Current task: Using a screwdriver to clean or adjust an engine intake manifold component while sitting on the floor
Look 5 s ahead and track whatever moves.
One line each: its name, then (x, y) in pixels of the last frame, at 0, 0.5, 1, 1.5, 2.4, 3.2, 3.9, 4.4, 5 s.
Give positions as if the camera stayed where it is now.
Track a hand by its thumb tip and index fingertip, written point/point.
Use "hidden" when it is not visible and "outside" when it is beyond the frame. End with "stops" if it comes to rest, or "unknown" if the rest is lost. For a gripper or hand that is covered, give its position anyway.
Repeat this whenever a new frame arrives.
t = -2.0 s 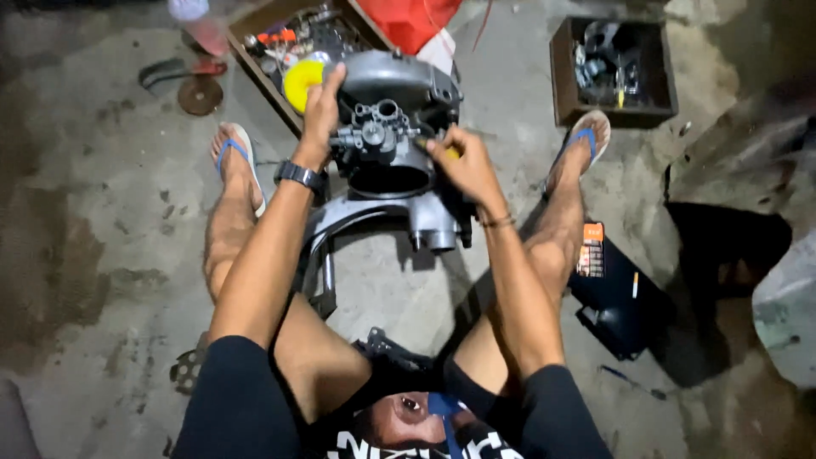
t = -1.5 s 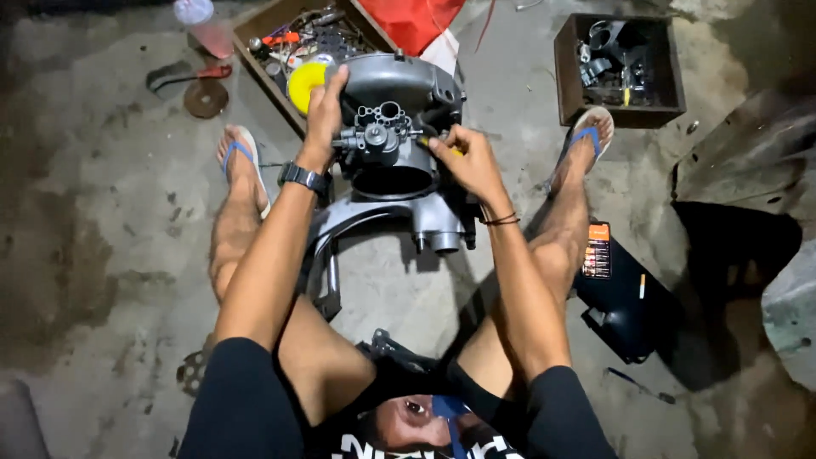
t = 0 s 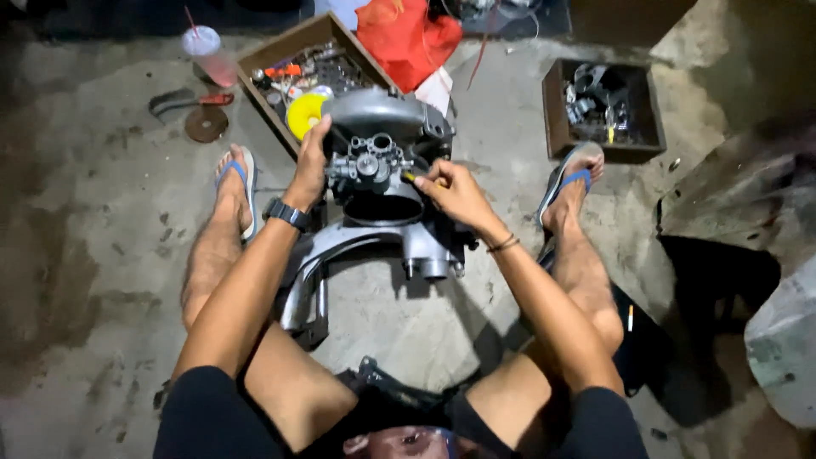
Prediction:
yellow-handled brush: (439, 182) (442, 186) (442, 185) (442, 185) (447, 187) (440, 196) (446, 196) (445, 201) (452, 191)
left hand: (333, 110)/(335, 107) (319, 140)/(323, 120) (328, 136)/(319, 118) stops
right hand: (419, 184)/(425, 183) (420, 180)/(425, 179) (426, 181)/(431, 182) (422, 180)/(427, 179) (426, 183)/(441, 188) (417, 194)/(435, 199) (423, 196)/(437, 196) (425, 198)/(434, 198) (432, 188)/(442, 189)

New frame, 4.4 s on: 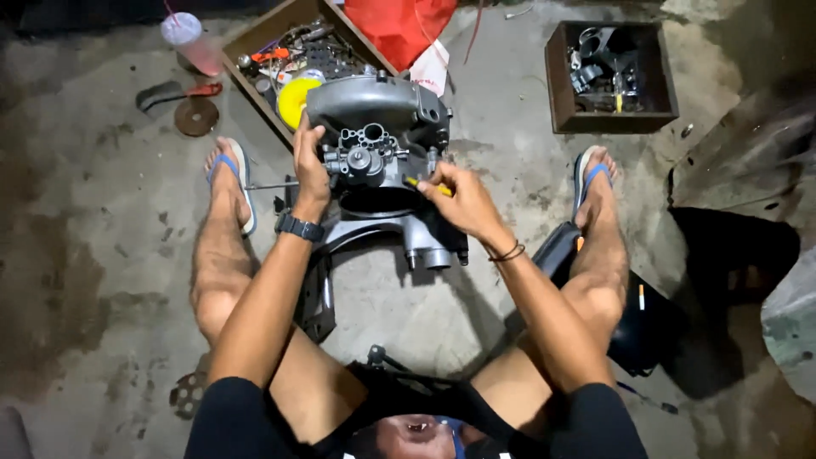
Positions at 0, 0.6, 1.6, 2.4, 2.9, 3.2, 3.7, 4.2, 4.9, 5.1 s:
yellow-handled brush: (442, 190) (450, 179) (439, 189) (450, 184) (449, 186) (452, 186) (425, 186) (413, 179) (443, 165) (435, 166)
right hand: (422, 188)/(431, 187) (428, 177)/(439, 177) (419, 189)/(429, 186) (428, 177)/(438, 181) (428, 180)/(444, 190) (432, 178)/(447, 190) (425, 188)/(437, 195) (414, 184)/(431, 194) (425, 164)/(435, 168) (414, 163)/(427, 168)

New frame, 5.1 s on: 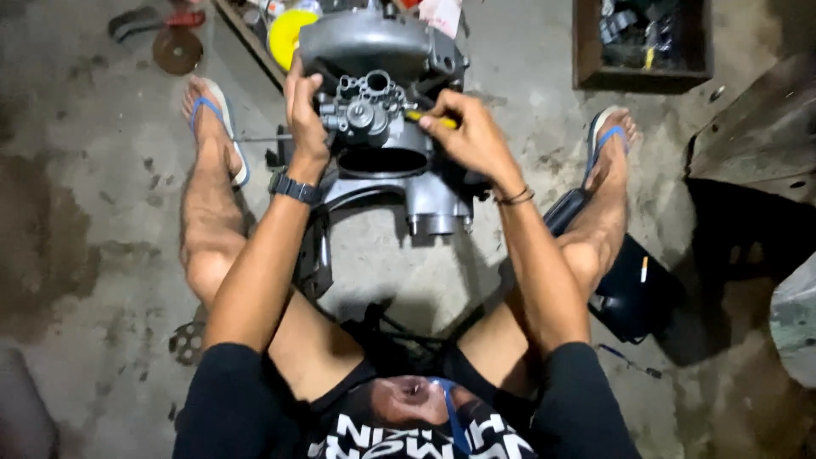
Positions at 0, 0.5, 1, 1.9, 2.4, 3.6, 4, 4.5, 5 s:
yellow-handled brush: (446, 122) (448, 128) (457, 128) (455, 125) (447, 124) (448, 141) (442, 135) (497, 139) (487, 117)
left hand: (313, 80)/(300, 54) (310, 78)/(298, 51) (313, 81)/(299, 52) (314, 80)/(300, 52) (312, 81)/(300, 53) (294, 74)/(288, 52) (310, 76)/(298, 47) (312, 40)/(326, 39) (318, 40)/(331, 40)
right hand: (423, 119)/(437, 125) (423, 127)/(431, 132) (436, 128)/(441, 125) (434, 126)/(437, 122) (427, 124)/(429, 121) (448, 139)/(460, 154) (442, 140)/(455, 152) (480, 133)/(482, 131) (463, 106)/(463, 103)

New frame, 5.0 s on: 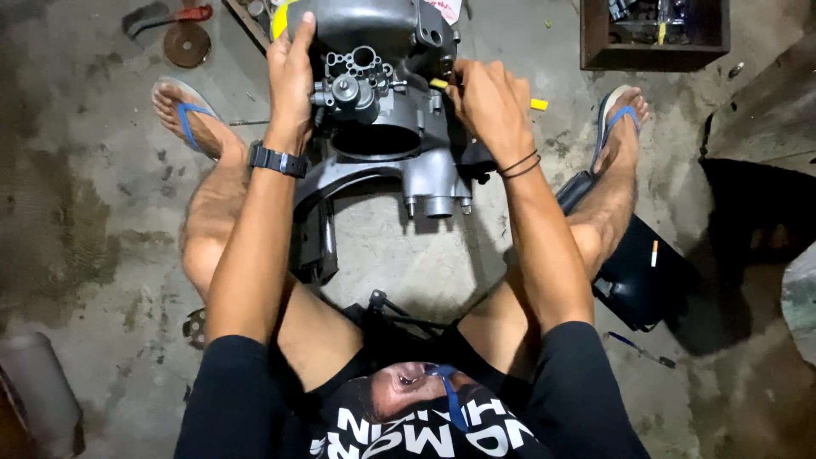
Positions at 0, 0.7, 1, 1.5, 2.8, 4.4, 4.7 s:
yellow-handled brush: (482, 93) (481, 104) (443, 96) (441, 116) (458, 135) (485, 170) (482, 169)
left hand: (308, 18)/(321, 18) (308, 18)/(321, 19) (308, 21)/(321, 15) (309, 22)/(313, 40) (307, 24)/(318, 34) (315, 37)/(318, 34) (318, 25)/(317, 22)
right hand: (457, 83)/(457, 80) (448, 99)/(463, 89) (444, 89)/(456, 101) (447, 122)/(460, 127) (454, 142)/(454, 159) (450, 151)/(462, 170) (444, 161)/(458, 168)

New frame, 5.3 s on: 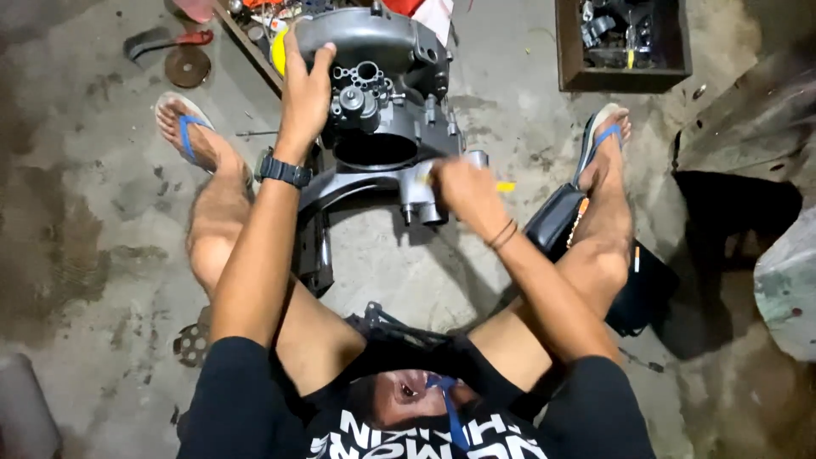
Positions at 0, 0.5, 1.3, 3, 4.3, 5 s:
yellow-handled brush: (464, 182) (465, 174) (460, 196) (465, 199) (482, 174) (475, 181)
left hand: (324, 46)/(303, 19) (326, 48)/(307, 19) (330, 48)/outside (335, 44)/(316, 25) (317, 59)/(307, 46) (308, 69)/(316, 57)
right hand: (440, 176)/(446, 185) (433, 169)/(447, 175) (431, 197)/(439, 206) (437, 197)/(449, 205) (464, 182)/(478, 176) (473, 183)/(481, 176)

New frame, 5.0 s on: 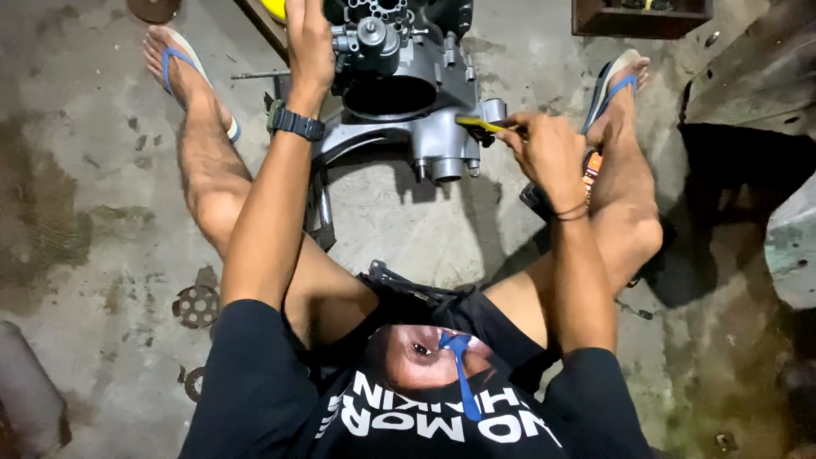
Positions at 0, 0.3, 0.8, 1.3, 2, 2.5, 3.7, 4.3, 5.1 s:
yellow-handled brush: (500, 130) (465, 124) (497, 119) (457, 148) (555, 180) (622, 147) (577, 197) (623, 210) (634, 177)
right hand: (498, 132)/(506, 124) (465, 125)/(472, 122) (499, 119)/(506, 121) (467, 161)/(461, 169) (553, 167)/(653, 101) (620, 161)/(620, 169) (580, 214)/(576, 206) (622, 223)/(618, 223) (630, 193)/(627, 190)

